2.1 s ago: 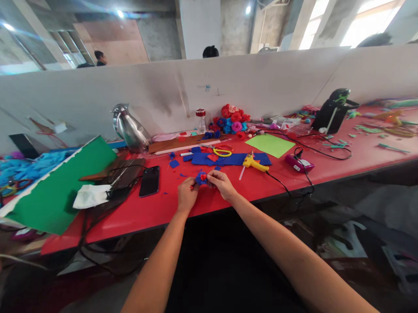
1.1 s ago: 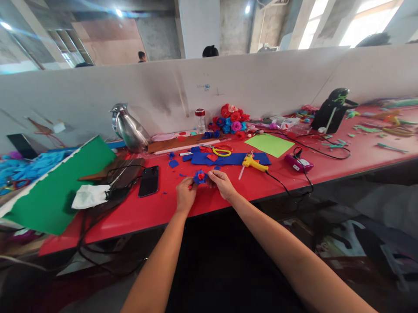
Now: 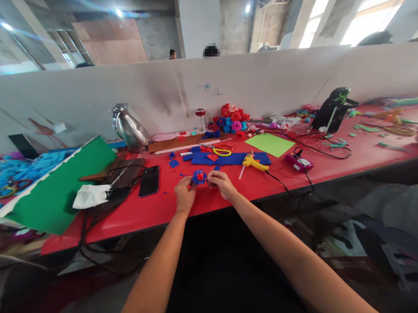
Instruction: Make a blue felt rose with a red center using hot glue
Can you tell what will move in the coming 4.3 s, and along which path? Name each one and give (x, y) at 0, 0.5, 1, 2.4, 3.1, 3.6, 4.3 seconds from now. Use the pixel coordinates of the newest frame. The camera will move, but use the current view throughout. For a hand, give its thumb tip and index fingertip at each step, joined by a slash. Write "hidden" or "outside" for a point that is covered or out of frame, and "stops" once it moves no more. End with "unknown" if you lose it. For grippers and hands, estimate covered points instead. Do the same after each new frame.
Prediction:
right hand: (207, 178)/(209, 181) (207, 177)/(208, 178) (206, 177)/(208, 178) (199, 186)/(200, 187) stops

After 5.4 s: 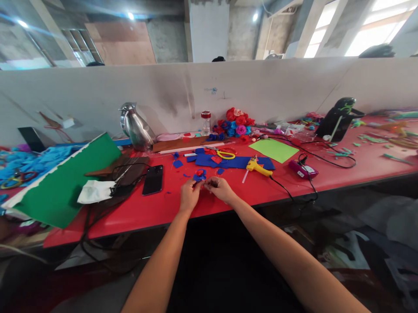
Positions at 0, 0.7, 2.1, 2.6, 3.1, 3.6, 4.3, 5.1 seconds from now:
right hand: (204, 186)/(204, 187) (203, 187)/(203, 187) (204, 188)/(204, 189) (203, 189)/(204, 189) (202, 189)/(203, 188) (208, 187)/(207, 185) (211, 188)/(208, 187) (213, 190)/(207, 189)

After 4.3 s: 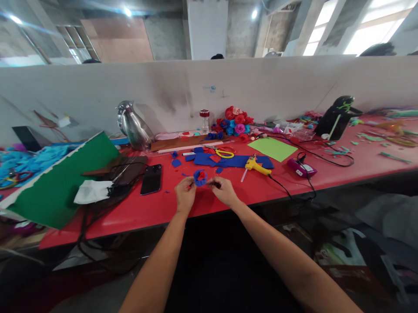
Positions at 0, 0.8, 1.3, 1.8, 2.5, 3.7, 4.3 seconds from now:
blue felt rose with red center: (200, 178) (197, 175) (197, 175) (194, 176) (203, 179) (208, 182) (209, 179)
left hand: (195, 181)/(199, 182) (198, 179)/(199, 185) (198, 180)/(199, 184) (195, 180)/(195, 187) (201, 185)/(205, 185) (201, 188)/(208, 188) (201, 184)/(204, 181)

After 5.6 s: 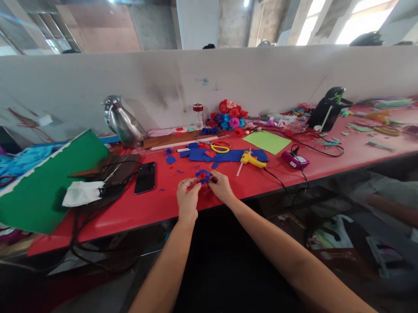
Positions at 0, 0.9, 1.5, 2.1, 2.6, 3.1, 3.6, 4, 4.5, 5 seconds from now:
left hand: (200, 183)/(199, 180) (209, 189)/(206, 183) (204, 182)/(200, 186) (202, 179)/(198, 185) (196, 178)/(196, 181) (202, 184)/(198, 185) (206, 184)/(200, 181) (203, 185)/(199, 182) stops

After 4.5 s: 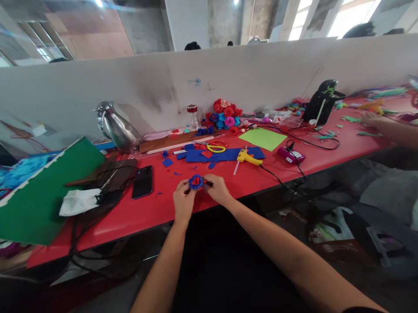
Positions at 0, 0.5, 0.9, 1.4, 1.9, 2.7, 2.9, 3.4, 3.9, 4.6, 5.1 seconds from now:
right hand: (199, 183)/(199, 187) (200, 184)/(198, 187) (201, 186)/(197, 186) (200, 184)/(198, 185) (203, 183)/(200, 182) (206, 181)/(202, 181) (205, 181)/(201, 180) (201, 182)/(199, 181) (203, 175)/(204, 185) (201, 179)/(202, 182) (205, 174)/(204, 181)

